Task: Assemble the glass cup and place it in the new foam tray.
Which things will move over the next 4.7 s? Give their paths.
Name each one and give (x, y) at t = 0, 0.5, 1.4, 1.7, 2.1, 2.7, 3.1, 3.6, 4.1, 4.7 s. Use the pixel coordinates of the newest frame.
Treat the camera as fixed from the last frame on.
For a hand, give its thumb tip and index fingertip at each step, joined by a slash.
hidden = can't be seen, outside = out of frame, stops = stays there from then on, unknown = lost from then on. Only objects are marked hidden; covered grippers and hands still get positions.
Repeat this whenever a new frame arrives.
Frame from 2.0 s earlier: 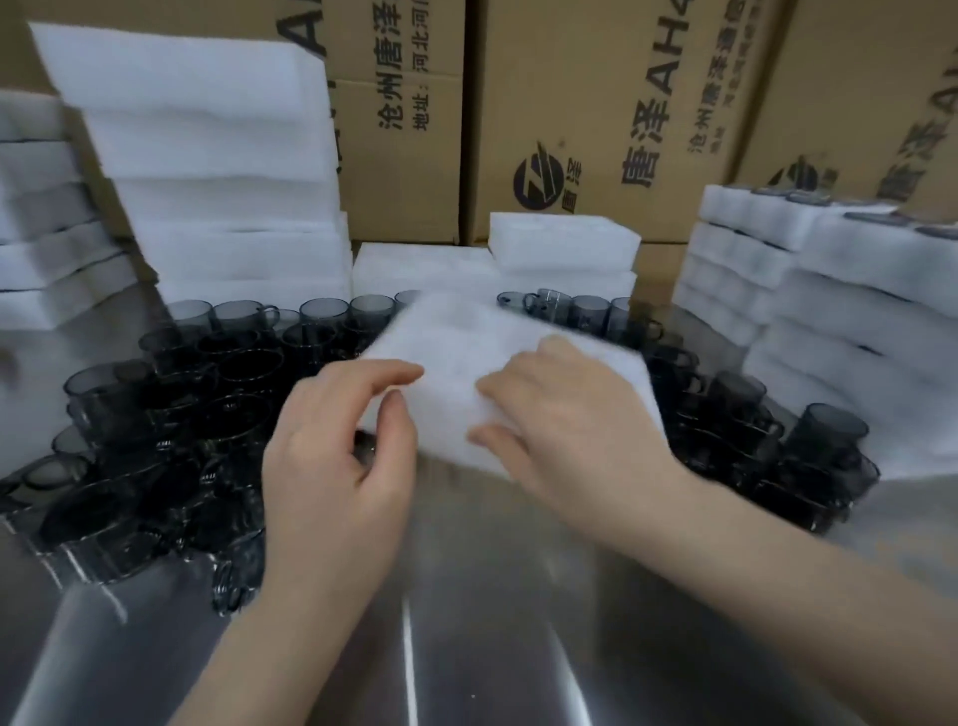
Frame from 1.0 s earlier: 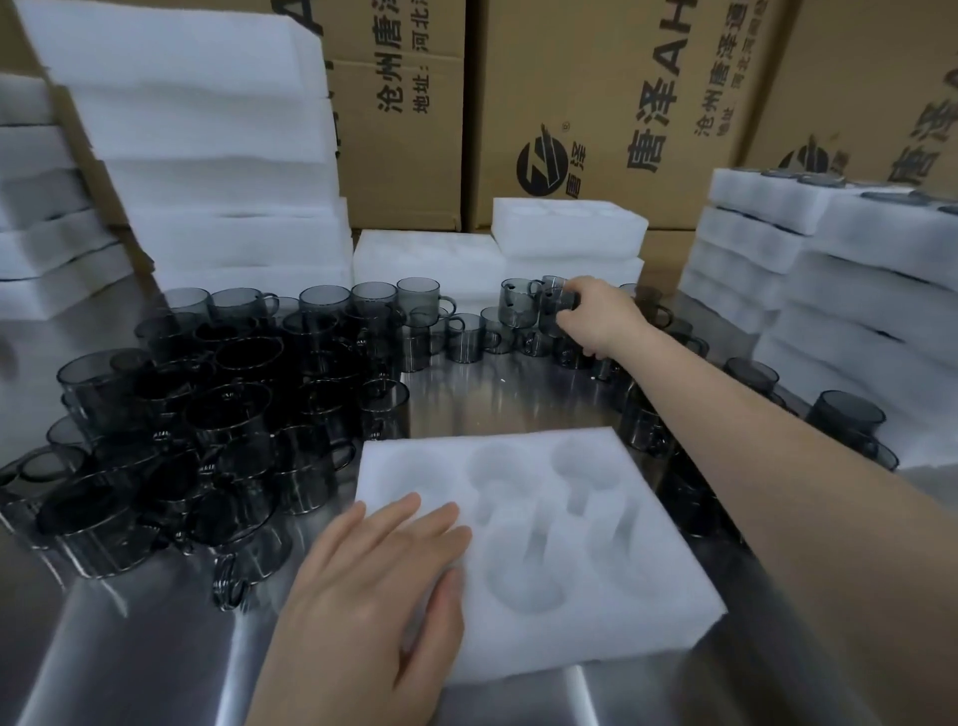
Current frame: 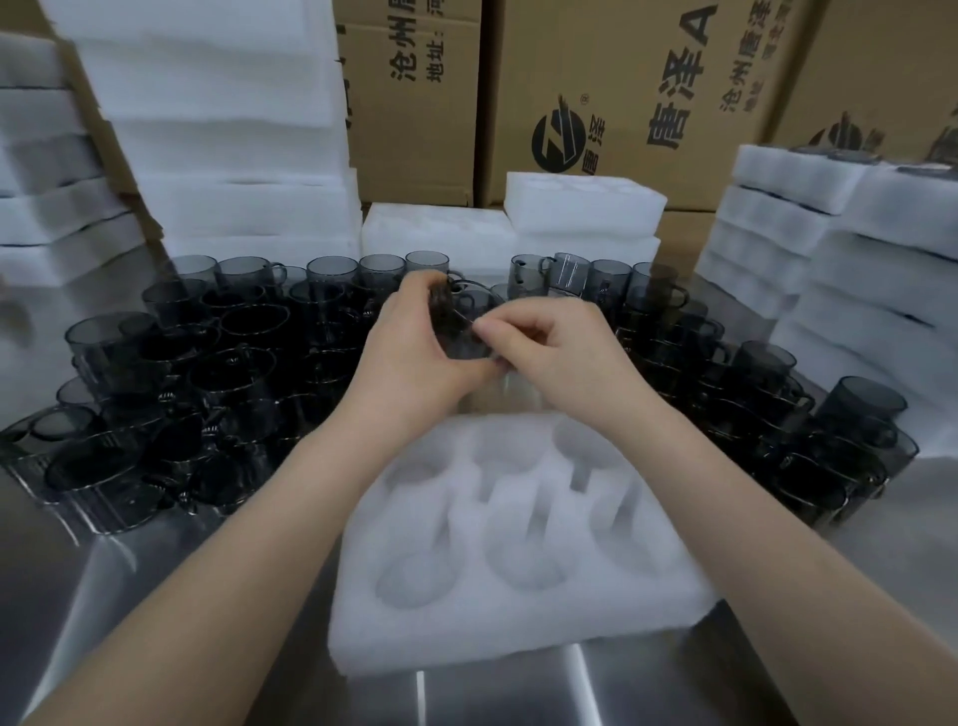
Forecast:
smoky gray glass cup with handle: (463, 319) (480, 351) (474, 339) (486, 362) (482, 336) (485, 343) (481, 362) (473, 338) (490, 370) (485, 342)
left hand: (511, 362)/(452, 281) (511, 397)/(485, 338) (513, 383)/(481, 315) (521, 405)/(501, 334) (512, 381)/(480, 308) (516, 386)/(465, 286) (510, 405)/(489, 319) (500, 378)/(476, 304) (510, 409)/(508, 322) (512, 383)/(496, 319)
right hand: (477, 329)/(471, 347) (466, 363)/(489, 347) (471, 369)/(479, 336) (474, 332)/(510, 345) (523, 311)/(499, 320) (496, 324)/(492, 306) (476, 344)/(496, 330) (506, 337)/(485, 305) (499, 315)/(526, 339) (525, 300)/(511, 340)

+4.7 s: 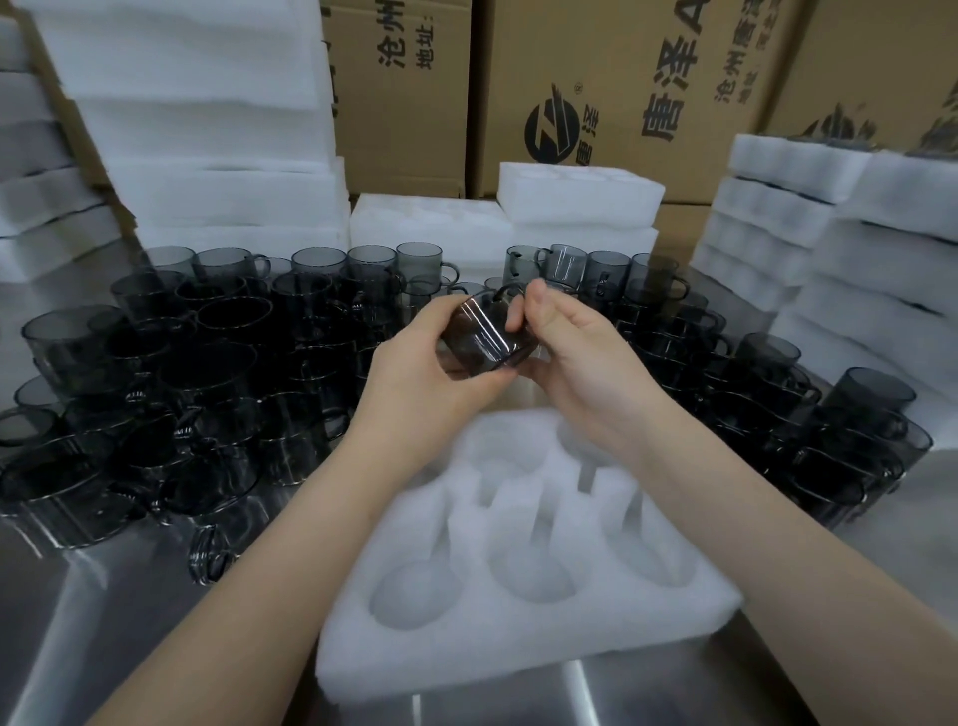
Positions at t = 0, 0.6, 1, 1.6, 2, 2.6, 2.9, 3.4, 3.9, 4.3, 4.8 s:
smoky gray glass cup with handle: (485, 332) (476, 305) (466, 313) (499, 356) (460, 317) (504, 355) (476, 322) (444, 341) (414, 394) (405, 413) (399, 423)
left hand: (513, 378)/(495, 309) (502, 370)/(471, 239) (492, 357)/(458, 263) (526, 401)/(519, 297) (490, 354)/(449, 267) (536, 395)/(522, 300) (505, 365)/(483, 290) (497, 372)/(475, 281) (386, 422)/(399, 341) (396, 425)/(401, 352) (374, 458)/(399, 358)
right hand: (527, 287)/(512, 330) (512, 289)/(517, 352) (475, 342)/(487, 271) (507, 289)/(537, 328) (502, 317)/(462, 312) (519, 284)/(532, 316) (513, 310)/(481, 280) (489, 341)/(469, 277) (452, 392)/(420, 368) (432, 422)/(412, 406) (430, 434)/(404, 400)

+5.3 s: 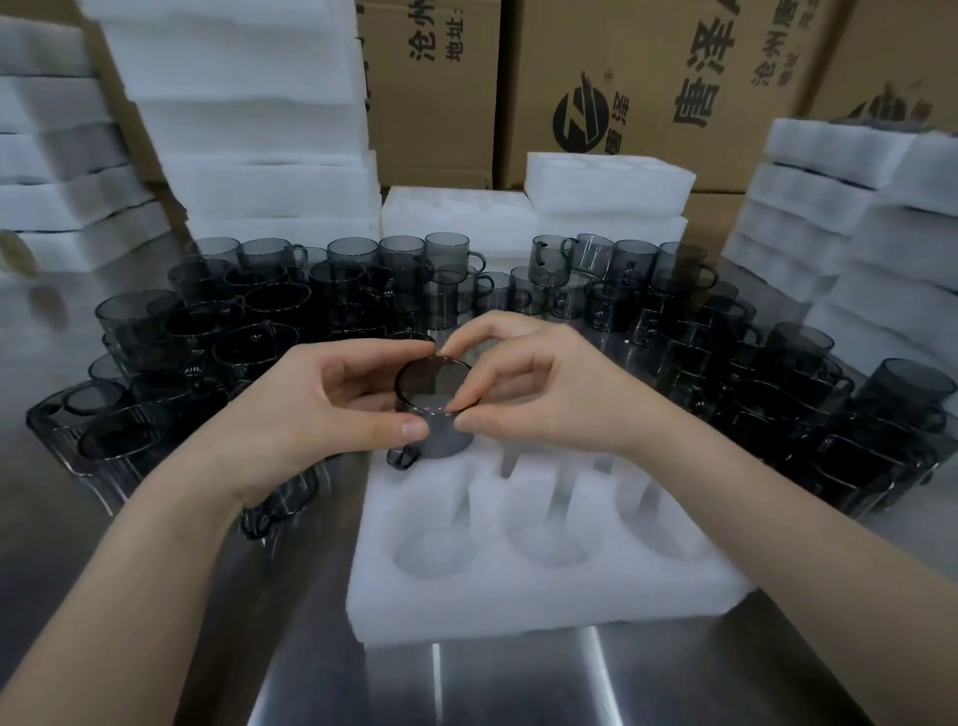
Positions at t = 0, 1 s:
smoky gray glass cup with handle: (434, 406) (433, 430)
left hand: (427, 450)/(442, 353) (425, 464)/(450, 381)
right hand: (460, 423)/(448, 409) (462, 445)/(425, 425)

